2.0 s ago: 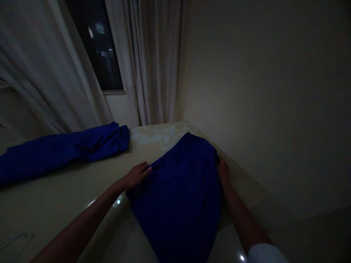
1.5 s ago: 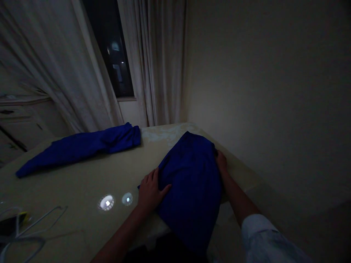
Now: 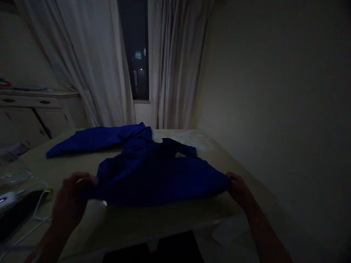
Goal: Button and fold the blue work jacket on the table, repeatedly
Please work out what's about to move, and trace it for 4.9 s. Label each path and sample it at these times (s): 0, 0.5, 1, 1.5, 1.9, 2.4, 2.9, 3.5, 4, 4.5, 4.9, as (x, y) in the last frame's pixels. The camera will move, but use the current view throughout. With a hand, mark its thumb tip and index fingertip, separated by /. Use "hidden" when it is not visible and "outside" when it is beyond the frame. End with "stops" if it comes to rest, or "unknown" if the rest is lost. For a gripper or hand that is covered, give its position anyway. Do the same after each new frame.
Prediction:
blue work jacket with reflective stripes: (159, 175) (158, 196) (161, 176) (159, 187) (159, 199) (159, 196) (163, 193) (170, 188) (163, 184) (164, 179) (166, 182)
left hand: (97, 171)/(102, 162) (126, 159)/(117, 159) unknown
right hand: (226, 174)/(218, 176) (190, 158)/(195, 155) (191, 130)/(195, 119) (175, 163)/(177, 156) (160, 156)/(158, 152) (156, 154)/(155, 153) (227, 157)/(228, 157) (227, 162)/(229, 161) (226, 162)/(226, 162) stops

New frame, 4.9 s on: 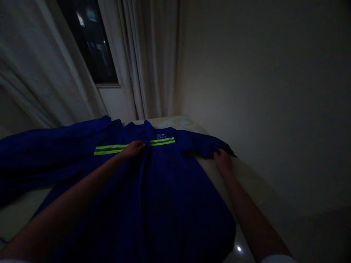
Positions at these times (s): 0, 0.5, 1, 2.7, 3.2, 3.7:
blue work jacket with reflective stripes: (145, 191) (147, 193) (144, 195) (120, 255) outside (124, 253)
left hand: (147, 147)/(146, 147) (143, 154)/(138, 146) (132, 153)/(137, 145) unknown
right hand: (215, 152)/(214, 152) (192, 147)/(193, 146) (140, 148)/(143, 147) outside outside outside

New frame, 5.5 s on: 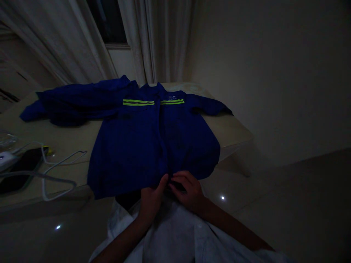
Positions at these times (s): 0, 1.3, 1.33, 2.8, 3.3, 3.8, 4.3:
right hand: (171, 185)/(170, 181) (175, 177)/(173, 177) (175, 177)/(173, 177) (171, 185)/(172, 181) (172, 187)/(171, 184) (170, 182)/(171, 181) (170, 178)/(170, 178)

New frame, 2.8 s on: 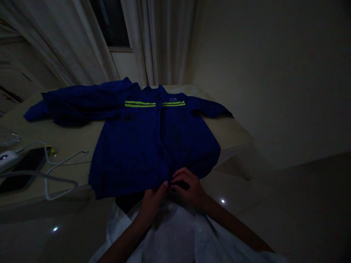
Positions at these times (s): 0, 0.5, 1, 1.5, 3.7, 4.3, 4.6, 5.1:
left hand: (168, 181)/(166, 186) (168, 181)/(166, 188) (166, 182)/(166, 185) (168, 186)/(167, 195) (143, 171)/(143, 168) (98, 113)/(70, 108) unknown
right hand: (172, 186)/(173, 182) (174, 188)/(173, 185) (172, 183)/(173, 182) (171, 179)/(171, 179) (160, 102)/(160, 101) (220, 113)/(220, 113) (217, 115)/(217, 113) (216, 114)/(217, 113)

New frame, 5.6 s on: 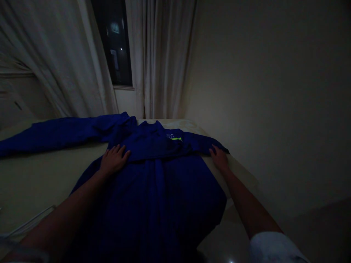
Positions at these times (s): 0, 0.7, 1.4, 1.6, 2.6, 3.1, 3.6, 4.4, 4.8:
blue work jacket with reflective stripes: (155, 186) (151, 185) (150, 179) (152, 180) (147, 195) (147, 200) (149, 169) (155, 159) (181, 165)
left hand: (129, 152)/(124, 147) (102, 138)/(109, 141) (111, 149)/(103, 141) (111, 150)/(103, 140) outside/(74, 242) unknown
right hand: (210, 150)/(212, 146) (158, 160)/(158, 153) (154, 127)/(162, 120) (152, 126)/(156, 123) (226, 217)/(232, 210) (218, 225)/(213, 216) (233, 138)/(224, 141) (201, 153)/(197, 154) (163, 187)/(167, 166)

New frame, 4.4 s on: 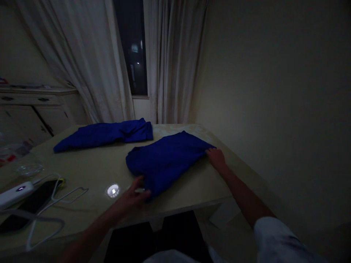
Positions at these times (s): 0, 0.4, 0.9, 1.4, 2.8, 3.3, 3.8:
blue work jacket with reflective stripes: (167, 157) (189, 161) (201, 137) (198, 134) (201, 131) stops
blue work jacket with reflective stripes: (110, 134) (110, 134) (110, 134) (110, 134) (148, 161) (173, 140) (171, 180)
left hand: (146, 193)/(146, 180) (164, 198)/(167, 200) (149, 194)/(151, 198) (146, 144)/(145, 139) unknown
right hand: (208, 154)/(204, 155) (174, 179)/(177, 162) (192, 146)/(193, 143) (194, 152)/(192, 149) (179, 152)/(182, 149) (210, 130)/(211, 130) (246, 190)/(240, 179)

